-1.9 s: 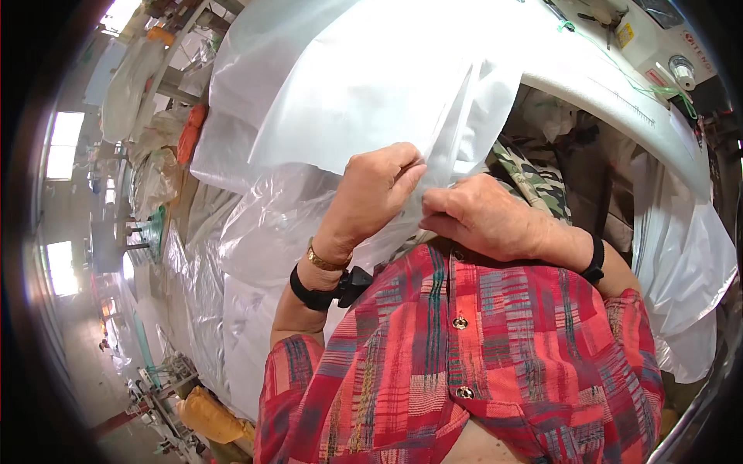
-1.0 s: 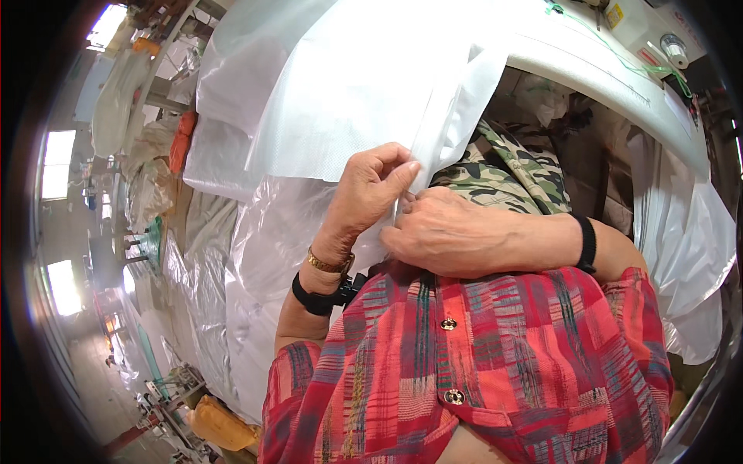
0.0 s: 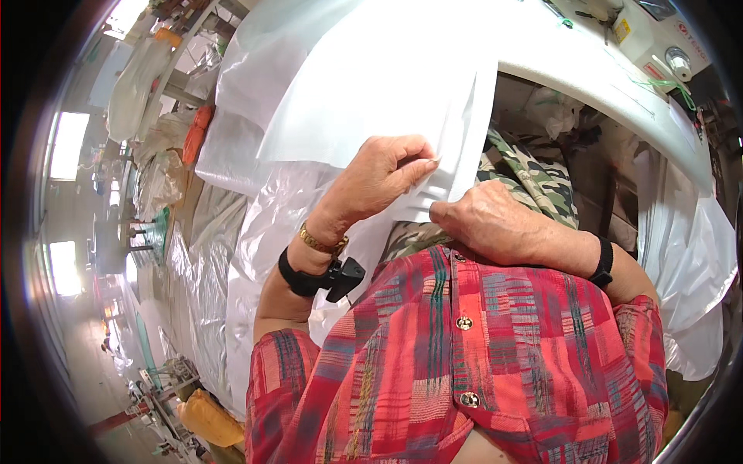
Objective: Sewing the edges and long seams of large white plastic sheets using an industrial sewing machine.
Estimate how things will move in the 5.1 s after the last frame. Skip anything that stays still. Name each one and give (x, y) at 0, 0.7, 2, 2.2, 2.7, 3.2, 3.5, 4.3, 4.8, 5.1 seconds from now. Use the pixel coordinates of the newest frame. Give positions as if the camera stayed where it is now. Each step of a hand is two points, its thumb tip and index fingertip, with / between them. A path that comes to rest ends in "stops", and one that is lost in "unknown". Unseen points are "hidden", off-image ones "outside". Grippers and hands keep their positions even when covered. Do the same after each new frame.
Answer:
large white plastic sheet with clear liner: (354, 99) (350, 87) (360, 110) (358, 115) (357, 119) (356, 118) (355, 92) (345, 77) (342, 84) (346, 83)
left hand: (431, 163)/(426, 170) (362, 118)/(362, 124) (419, 170)/(419, 173) (419, 170)/(422, 174) (418, 169)/(422, 171) (413, 169)/(411, 178) (380, 164)/(372, 170) (432, 187)/(424, 199) (468, 196)/(451, 212) (496, 199)/(474, 208)
right hand: (453, 223)/(455, 217) (432, 150)/(424, 137) (425, 218)/(417, 206) (427, 202)/(419, 192) (420, 202)/(428, 215) (411, 209)/(419, 212) (462, 108)/(468, 101) (467, 64)/(461, 75) outside/(502, 0) (491, 0)/(500, 0)

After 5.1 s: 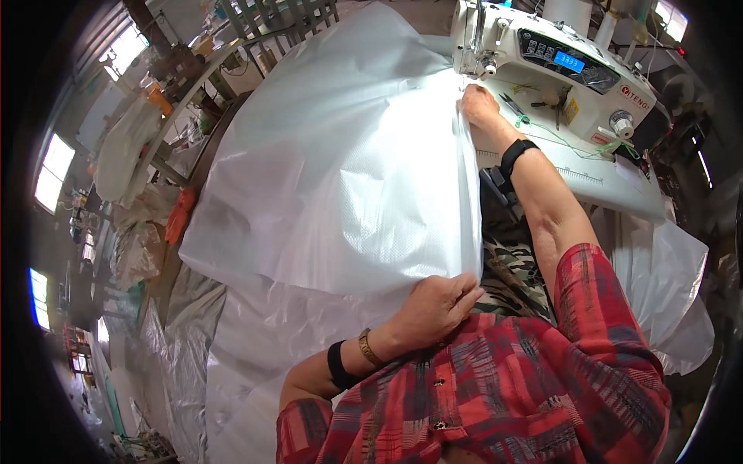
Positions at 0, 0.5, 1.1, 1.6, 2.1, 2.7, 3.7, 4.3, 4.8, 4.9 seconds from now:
large white plastic sheet with clear liner: (342, 191) (340, 188) (335, 181) (337, 182) (341, 182) (370, 144) (354, 140) (343, 179) (351, 183) (351, 186)
left hand: (480, 290)/(462, 299) (476, 295)/(462, 297) (478, 273)/(464, 276) (471, 234)/(459, 238) (477, 204)/(473, 202) (473, 198)/(466, 199) (399, 156)/(399, 139) (349, 133)/(347, 123) stops
right hand: (461, 102)/(468, 100) (463, 128)/(462, 126) (470, 134)/(469, 128) (473, 121)/(471, 116) (470, 115)/(473, 114) (462, 119)/(460, 123) (433, 259)/(428, 241) (455, 213)/(450, 224) (427, 227)/(437, 238) (420, 228)/(433, 236)

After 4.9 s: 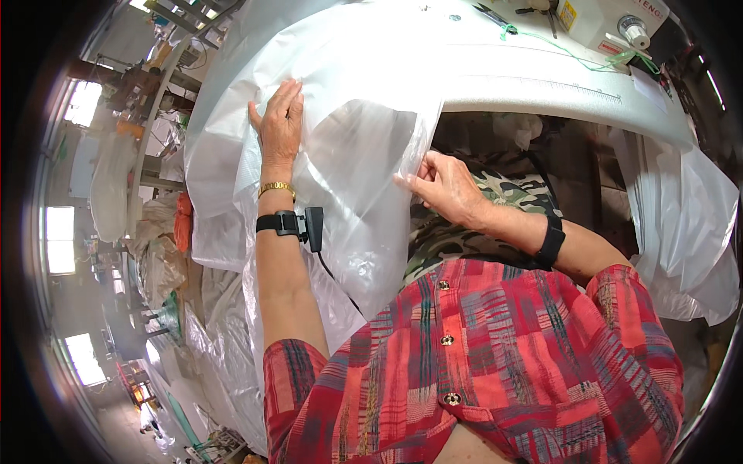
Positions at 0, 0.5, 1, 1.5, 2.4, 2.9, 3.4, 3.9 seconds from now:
large white plastic sheet with clear liner: (319, 151) (345, 142) (366, 127) (327, 138) (315, 140) (316, 145) (317, 139) (296, 110)
left hand: (302, 96)/(301, 85) (299, 101)/(297, 88) (364, 67)/(360, 54) (438, 83)/(434, 89) (436, 86)/(431, 96) (438, 90)/(433, 94) (433, 82)/(427, 95) (405, 68)/(397, 69)
right hand: (407, 180)/(425, 185) (502, 126)/(478, 139) (499, 156)/(498, 173) (472, 150)/(460, 139) (468, 153)/(473, 126) (462, 129)/(472, 132) (439, 151)/(449, 140) (355, 181)/(352, 165)

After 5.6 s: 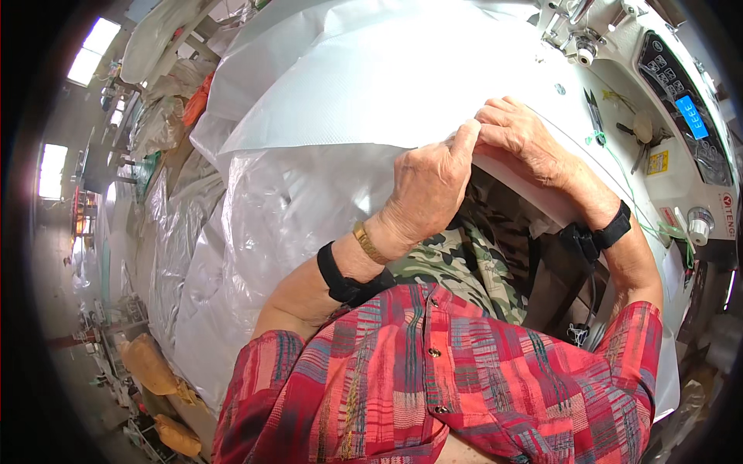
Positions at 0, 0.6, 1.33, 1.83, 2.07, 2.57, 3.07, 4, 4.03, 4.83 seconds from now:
large white plastic sheet with clear liner: (337, 128) (348, 117) (371, 86) (369, 80) (370, 78) (370, 71) (368, 67) (402, 57) (392, 57) (393, 71)
left hand: (466, 161)/(471, 129) (448, 157)/(459, 135) (487, 176)/(492, 168) (507, 127)/(500, 125) (520, 99)/(518, 98) (505, 110)/(502, 110) (495, 85)/(493, 56) (263, 140)/(305, 108) (240, 100)/(276, 75) (376, 24)/(361, 20)
right hand: (483, 153)/(479, 143) (495, 107)/(504, 97) (518, 106)/(535, 91) (521, 98)/(530, 89) (531, 98)/(529, 90) (537, 99)/(530, 89) (530, 95)/(527, 86) (526, 97)/(526, 84) (526, 97)/(526, 84) (533, 104)/(535, 85)

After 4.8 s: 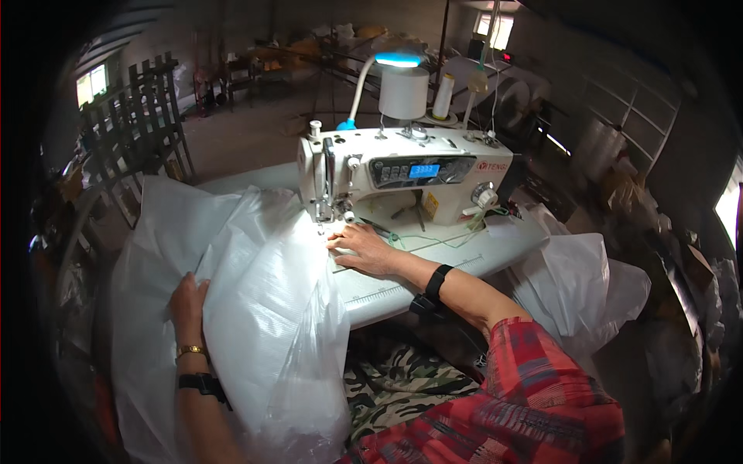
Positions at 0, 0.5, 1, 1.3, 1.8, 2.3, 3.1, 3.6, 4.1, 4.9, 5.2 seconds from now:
large white plastic sheet with clear liner: (244, 313) (239, 349) (254, 378) (262, 375) (241, 373) (227, 373) (246, 406) (244, 406) (281, 408) (224, 384) (215, 370)
left hand: (204, 281)/(192, 283) (192, 329)/(184, 336) (180, 384)/(171, 385) (379, 426)/(384, 409) (251, 435)/(221, 416) (155, 378)/(150, 346) (318, 415)/(315, 412) (211, 446)/(202, 442) unknown
right hand: (339, 261)/(330, 247) (336, 252)/(336, 250) (350, 281)/(348, 274) (347, 393)/(353, 395) (341, 405)/(320, 399) (343, 405)/(343, 401) (406, 417)/(407, 411) (406, 403)/(406, 402) (439, 357)/(442, 361) (389, 401)/(391, 398) (408, 414)/(411, 414)

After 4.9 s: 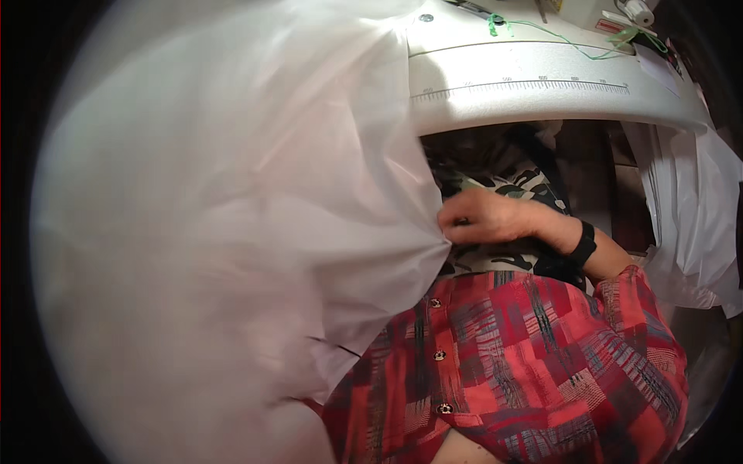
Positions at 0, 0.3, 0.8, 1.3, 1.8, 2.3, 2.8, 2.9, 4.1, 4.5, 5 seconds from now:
large white plastic sheet with clear liner: (255, 209) (275, 187) (268, 192) (293, 196) (298, 164) (291, 169) (312, 198) (312, 211) (325, 190) (321, 209) (322, 188)
right hand: (450, 243)/(456, 238) (465, 268)/(471, 268) (468, 245)/(472, 243) (499, 251)/(501, 253) (396, 40)/(392, 45) (403, 248)/(408, 258) (428, 207)/(426, 218) (436, 212)/(437, 226) (443, 205)/(445, 219) (449, 226)/(460, 236) (424, 254)/(431, 246)

